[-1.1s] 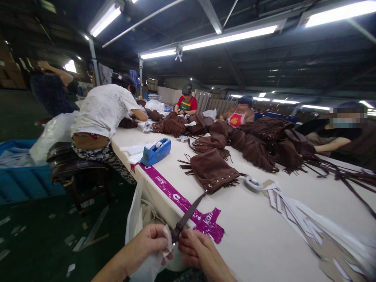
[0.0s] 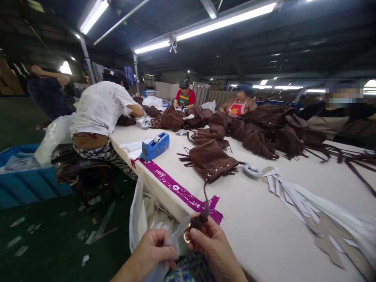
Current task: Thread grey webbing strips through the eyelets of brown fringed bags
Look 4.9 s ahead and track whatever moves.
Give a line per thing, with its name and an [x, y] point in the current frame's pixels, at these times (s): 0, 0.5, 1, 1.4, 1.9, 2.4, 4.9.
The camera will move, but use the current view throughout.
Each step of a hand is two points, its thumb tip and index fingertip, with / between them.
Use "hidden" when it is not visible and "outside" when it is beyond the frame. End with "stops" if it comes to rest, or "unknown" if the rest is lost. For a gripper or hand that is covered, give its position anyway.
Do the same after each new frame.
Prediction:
translucent plastic sleeve: [167, 252] [180, 249] [184, 245] [185, 243] [187, 241] [194, 245] [232, 248]
left hand: [178, 255]/[170, 252] [189, 252]/[182, 258] [193, 243]/[185, 250] [194, 240]/[188, 247] [192, 235]/[191, 244] [195, 227]/[202, 233] [227, 236]/[221, 231]
right hand: [192, 229]/[193, 218] [194, 230]/[198, 219] [194, 227]/[197, 218] [193, 228]/[196, 218] [197, 225]/[192, 220] [199, 221]/[193, 224] [232, 213]/[225, 220]

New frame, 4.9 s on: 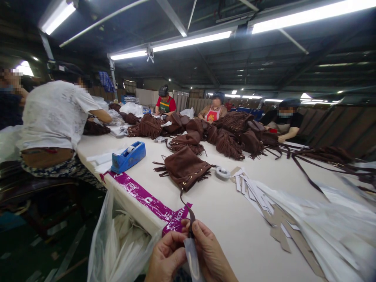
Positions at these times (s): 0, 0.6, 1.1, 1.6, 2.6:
translucent plastic sleeve: [193, 260] [191, 264] [184, 259] [181, 245] [175, 255]
left hand: [188, 248]/[186, 242] [184, 243]/[181, 247] [185, 234]/[182, 241] [182, 226]/[181, 224] [178, 231]/[173, 233]
right hand: [194, 222]/[190, 231] [191, 226]/[185, 229] [190, 227]/[183, 238] unknown

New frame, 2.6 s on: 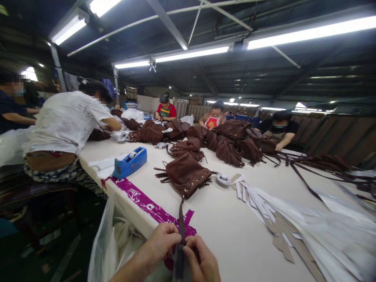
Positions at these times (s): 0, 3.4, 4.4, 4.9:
translucent plastic sleeve: [179, 264] hidden [176, 221] [177, 224]
left hand: [182, 239]/[177, 241] [181, 195]/[180, 195] [179, 210]/[174, 212] [183, 203]/[186, 205]
right hand: [186, 246]/[187, 255] [181, 204]/[178, 206] [188, 193]/[188, 195] [194, 190]/[195, 192]

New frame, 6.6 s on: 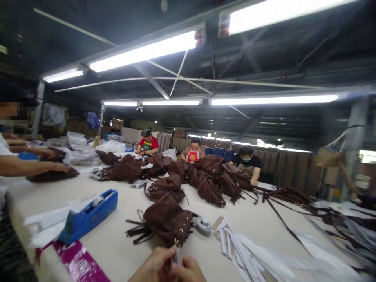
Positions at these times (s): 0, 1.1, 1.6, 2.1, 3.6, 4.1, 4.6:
brown fringed bag with strap: [168, 219] [171, 217] [169, 220] [169, 219] hidden [167, 231] [167, 227]
translucent plastic sleeve: [177, 258] outside [174, 253] [175, 262] hidden outside outside
left hand: [179, 244]/[176, 257] [176, 266]/outside unknown
right hand: [171, 263]/[176, 270] [178, 258]/[176, 264] [179, 255]/[171, 263] [175, 255]/[170, 264] unknown

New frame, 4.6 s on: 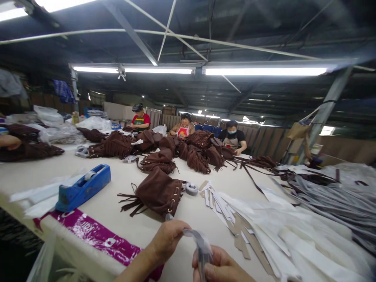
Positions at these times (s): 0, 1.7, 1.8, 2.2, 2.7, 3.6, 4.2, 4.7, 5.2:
brown fringed bag with strap: [159, 193] [158, 195] [158, 195] [158, 193] [159, 194] [163, 190] [158, 185] stops
translucent plastic sleeve: [201, 247] [182, 206] [184, 209] [190, 219] [190, 230] [195, 207] [188, 194] [185, 192] [186, 191]
left hand: [186, 230]/[191, 236] [182, 200]/[184, 206] unknown
right hand: [206, 261]/[194, 256] [190, 221]/[179, 213] [195, 223]/[186, 218] [194, 206]/[188, 213] [194, 224]/[189, 224] [199, 204]/[192, 199] [200, 179]/[202, 180] [201, 180]/[202, 180] [203, 188]/[201, 189]

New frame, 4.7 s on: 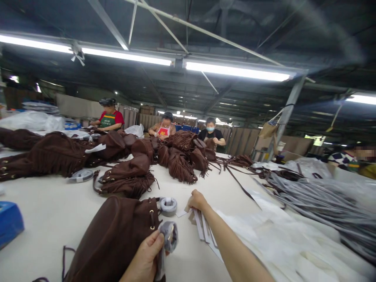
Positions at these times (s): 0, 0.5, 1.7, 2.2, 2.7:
brown fringed bag with strap: [116, 237] [111, 245] [104, 254] stops
translucent plastic sleeve: [168, 237] [169, 240] [177, 263] [177, 270] [173, 266]
cardboard strip: [189, 210] [193, 216] [182, 263] [181, 270] [183, 276]
left hand: [165, 233]/[171, 233] [168, 240]/[175, 240] [180, 271]/[179, 265] [182, 275]/[181, 271] [178, 270]/[179, 266]
right hand: [187, 197]/[189, 195] [198, 227]/[194, 226] [179, 264]/[182, 274] [183, 281]/[186, 280] outside/[184, 272]

